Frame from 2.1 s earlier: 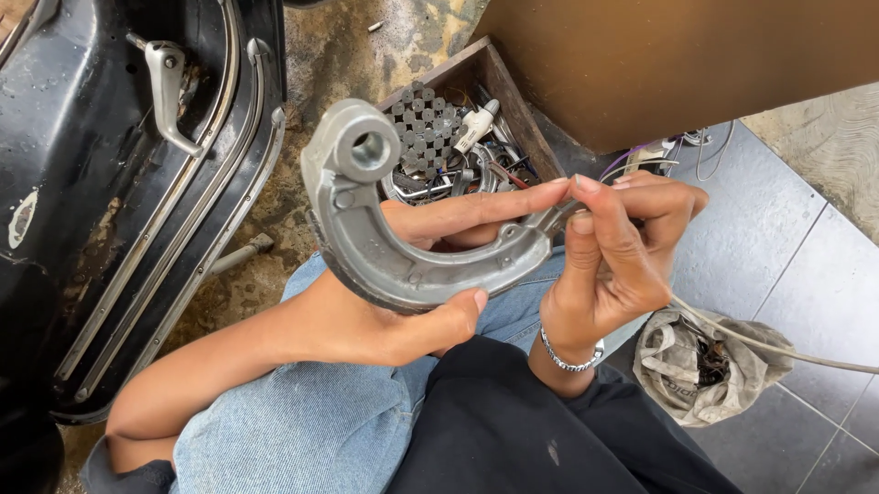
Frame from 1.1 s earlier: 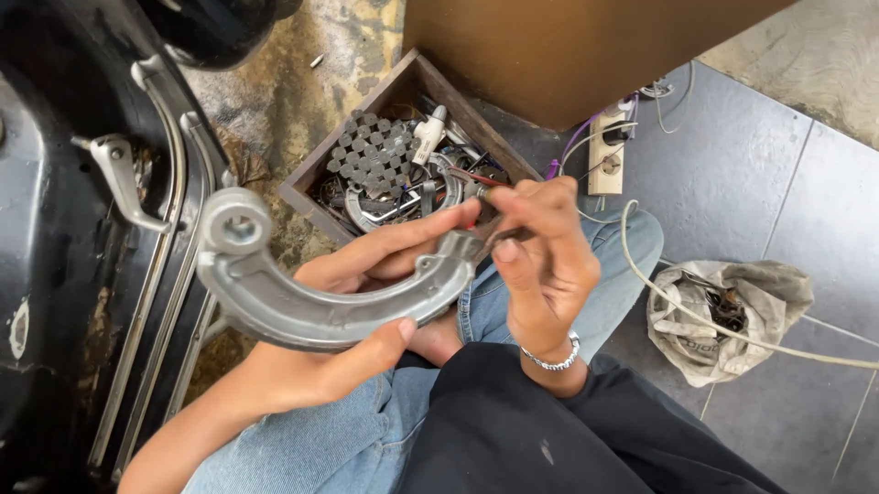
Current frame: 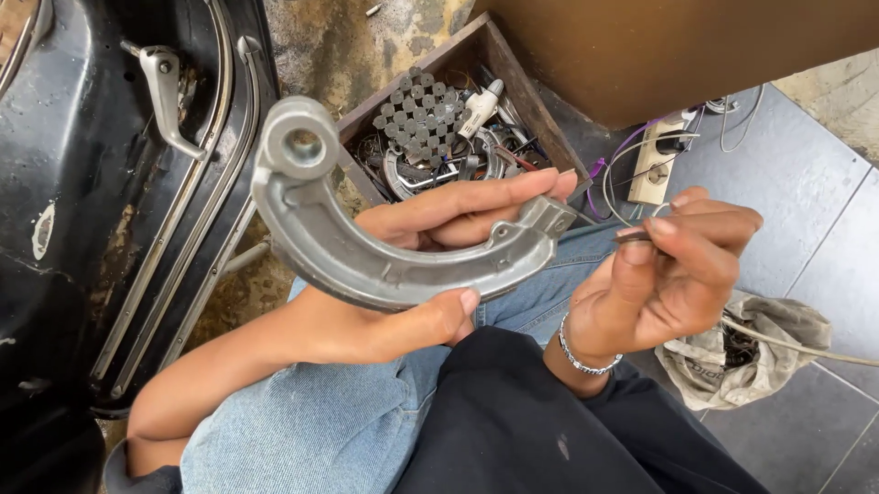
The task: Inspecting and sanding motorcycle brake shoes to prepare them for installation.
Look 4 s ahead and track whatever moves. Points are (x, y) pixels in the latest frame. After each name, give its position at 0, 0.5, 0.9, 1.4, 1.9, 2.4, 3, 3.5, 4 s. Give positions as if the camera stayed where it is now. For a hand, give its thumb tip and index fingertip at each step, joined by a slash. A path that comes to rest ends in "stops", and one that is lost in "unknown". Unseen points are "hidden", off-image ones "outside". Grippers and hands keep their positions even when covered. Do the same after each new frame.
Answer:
large silver brake shoe: (357, 270) (376, 277) (376, 285) (369, 274) (386, 303) (400, 310) (419, 319) (434, 310) (419, 289)
small dark sandpaper piece: (636, 237) (634, 229) (641, 243) (625, 256) (612, 264) (596, 262) (594, 258) (596, 259) (586, 244)
left hand: (467, 310)/(536, 179) (469, 319)/(553, 209) (467, 333)/(552, 237) (464, 326)/(547, 227) (466, 332)/(552, 253) (466, 331)/(549, 262) (458, 348)/(541, 289) (441, 352)/(538, 287) (434, 328)/(543, 252)
right hand: (638, 237)/(647, 231) (636, 232)/(652, 220) (642, 247)/(666, 232) (606, 284)/(605, 224) (621, 283)/(598, 238) (609, 275)/(583, 239) (596, 267)/(573, 236) (575, 259)/(571, 230) (560, 246)/(562, 216)

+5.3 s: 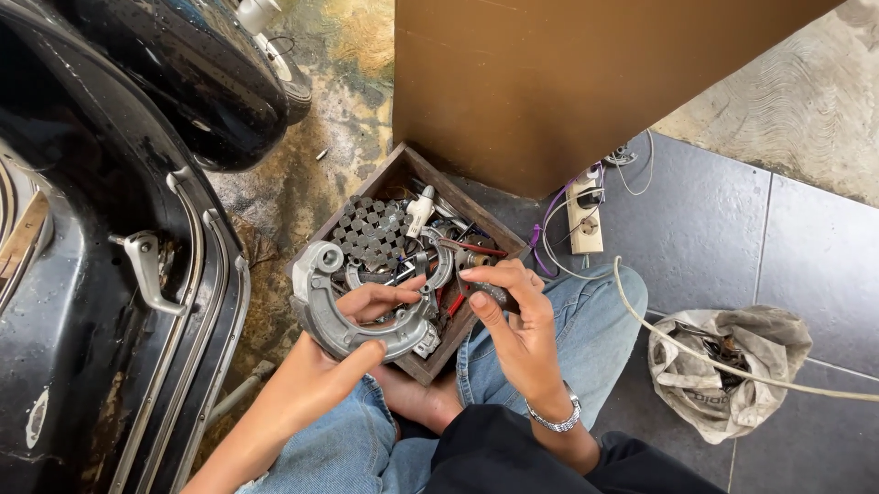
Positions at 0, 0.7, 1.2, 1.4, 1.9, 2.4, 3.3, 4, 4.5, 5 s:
large silver brake shoe: (336, 333) (318, 335) (328, 356) (344, 375) (341, 374) (281, 362) (274, 385) (276, 381) (275, 388) (271, 389)
small dark sandpaper piece: (486, 292) (482, 297) (496, 289) (479, 302) (481, 309) (495, 280) (448, 308) (455, 294) (456, 293) (460, 300)
left hand: (373, 357)/(415, 304) (375, 346)/(405, 305) (389, 376)/(417, 334) (391, 393)/(429, 354) (387, 392)/(425, 358) (382, 383)/(372, 294) (378, 396)/(368, 302) (378, 390)/(365, 300) (380, 388)/(366, 309) (372, 382)/(371, 297)
right hand: (466, 299)/(462, 277) (448, 312)/(453, 277) (465, 293)/(468, 297) (455, 308)/(449, 298) (452, 317)/(455, 313) (500, 294)/(471, 279) (446, 317)/(445, 287) (452, 302)/(440, 281) (456, 303)/(443, 282) (459, 312)/(444, 293)

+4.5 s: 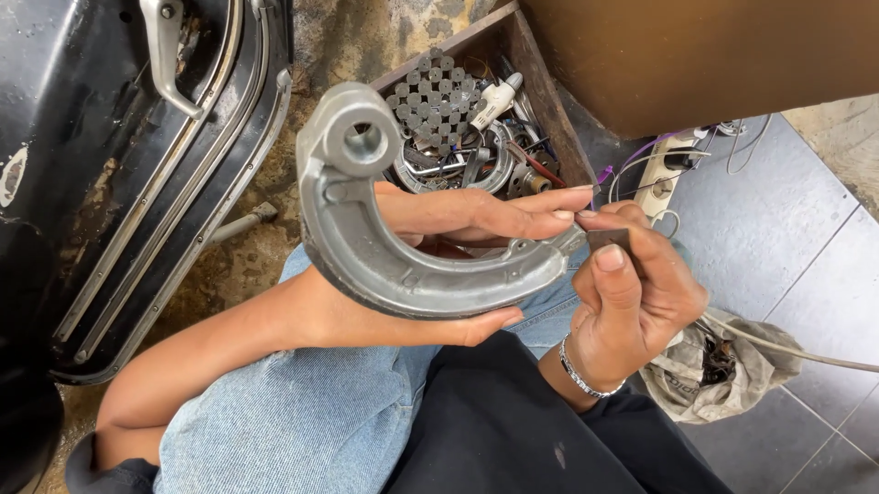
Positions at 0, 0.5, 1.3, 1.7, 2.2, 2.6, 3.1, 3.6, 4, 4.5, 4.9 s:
large silver brake shoe: (385, 274) (384, 275) (388, 275) (383, 276) (406, 263) (425, 241) (453, 204) (467, 198) (453, 185) (417, 179) (391, 161)
small dark sandpaper piece: (608, 242) (609, 251) (601, 245) (592, 247) (596, 241) (592, 229) (566, 243) (611, 178) (549, 176) (550, 157) (548, 159)
left hand: (503, 321)/(557, 230) (508, 314)/(565, 215) (507, 314)/(566, 217) (499, 315)/(558, 220) (507, 320)/(561, 209) (505, 326)/(534, 272) (508, 310)/(529, 240) (472, 285)/(448, 297) (463, 231)/(393, 252) (425, 210)/(402, 224) (393, 184)/(371, 192)
right hand: (607, 253)/(593, 220) (604, 265)/(589, 234) (597, 260)/(585, 231) (584, 260)/(577, 233) (596, 254)/(581, 225) (597, 242)/(589, 214) (570, 247)/(564, 232) (600, 193)/(618, 158) (549, 187)/(544, 179) (554, 170)/(560, 151) (545, 165)/(559, 145)

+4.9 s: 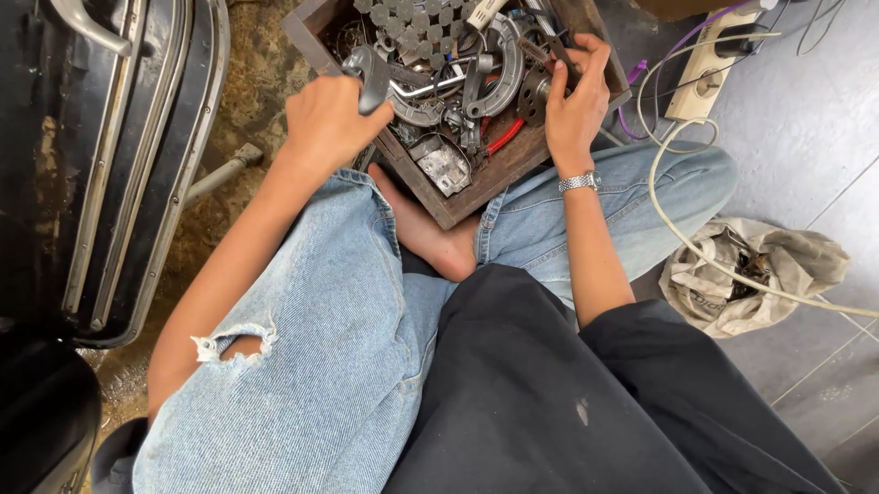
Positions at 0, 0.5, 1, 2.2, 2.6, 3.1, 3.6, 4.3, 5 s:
large silver brake shoe: (369, 75) (353, 52) (348, 51) (405, 89) (380, 56) (378, 28) (395, 15) stops
left hand: (375, 105)/(350, 117) (368, 74)/(342, 58) (371, 90)/(348, 57) (400, 104)/(387, 105) (376, 74)/(360, 67) (354, 62)/(332, 23) (352, 62)/(319, 7) (396, 98)/(399, 71) (377, 87)/(381, 68)
right hand: (561, 67)/(579, 37) (550, 69)/(572, 34) (448, 144)/(443, 123) (516, 95)/(529, 96) (535, 63)/(550, 66) (548, 63)/(561, 45) (544, 78)/(566, 40) (562, 78)/(580, 38) (549, 107)/(549, 78)

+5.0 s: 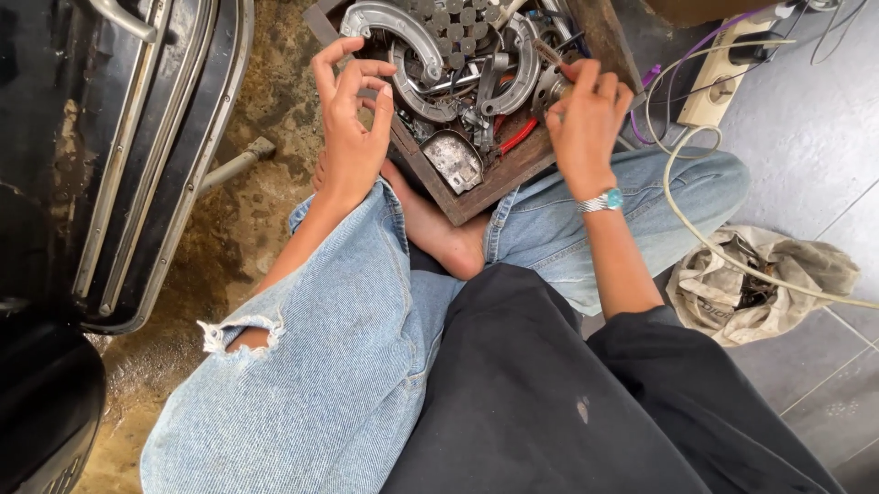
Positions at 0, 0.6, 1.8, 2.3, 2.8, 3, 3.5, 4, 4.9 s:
small dark sandpaper piece: hidden hidden (575, 63) (575, 63) (586, 61) (603, 47) (721, 112) (713, 273) (747, 230)
small worn gray brake shoe: (563, 86) (439, 118) (417, 97) (410, 94) (467, 77) (600, 133) (769, 329) (603, 314) (584, 244)
left hand: (390, 88)/(394, 70) (452, 156)/(454, 90) (425, 117)/(409, 67) (415, 110)/(397, 61) (475, 95)/(477, 35) (604, 173)/(586, 194) (761, 411)/(737, 386) (653, 369)/(549, 351) (646, 312)/(648, 247)
right hand: (563, 109)/(564, 80) (461, 150)/(500, 125) (579, 90)/(592, 70) (594, 80)/(599, 67) (571, 62)/(576, 52) (586, 48)/(590, 43) (725, 103)/(753, 79) (663, 278)/(761, 253) (733, 223)/(772, 190)

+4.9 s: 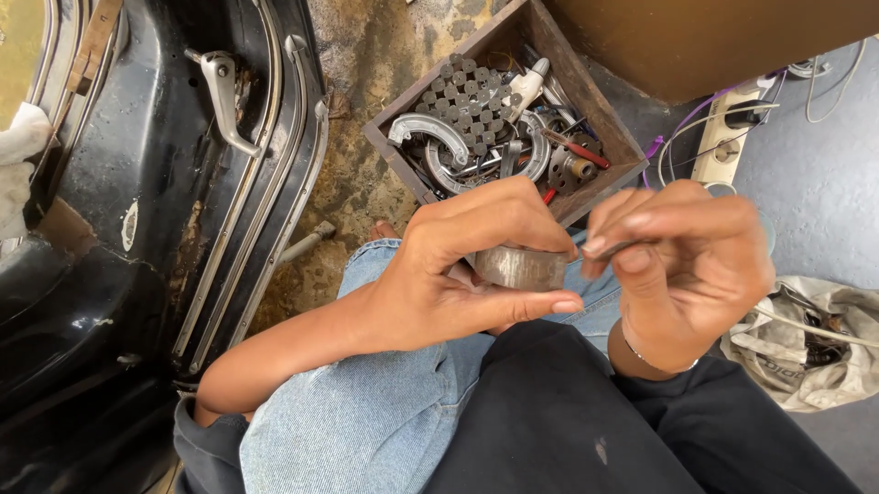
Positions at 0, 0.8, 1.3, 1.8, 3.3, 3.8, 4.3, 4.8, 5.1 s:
small dark sandpaper piece: (621, 250) (592, 239) (579, 227) (579, 220) (584, 221) (586, 238) (581, 236) (574, 248) (580, 242)
small worn gray brake shoe: (522, 268) (528, 261) (521, 252) (524, 257) (535, 267) (532, 279) (531, 274) (527, 279) (534, 281)
left hand: (571, 312)/(561, 266) (560, 297)/(566, 268) (553, 291)/(540, 254) (559, 292)/(537, 262) (573, 285)/(552, 270) (577, 300)/(553, 279) (573, 295)/(551, 277) (569, 296)/(542, 282) (577, 298)/(544, 281)
right hand: (626, 248)/(651, 224) (601, 242)/(621, 226) (582, 236)/(600, 207) (585, 228)/(598, 203) (585, 254)/(595, 184) (583, 265)/(591, 201) (578, 259)/(577, 205) (571, 261)/(568, 219) (576, 259)/(575, 211)

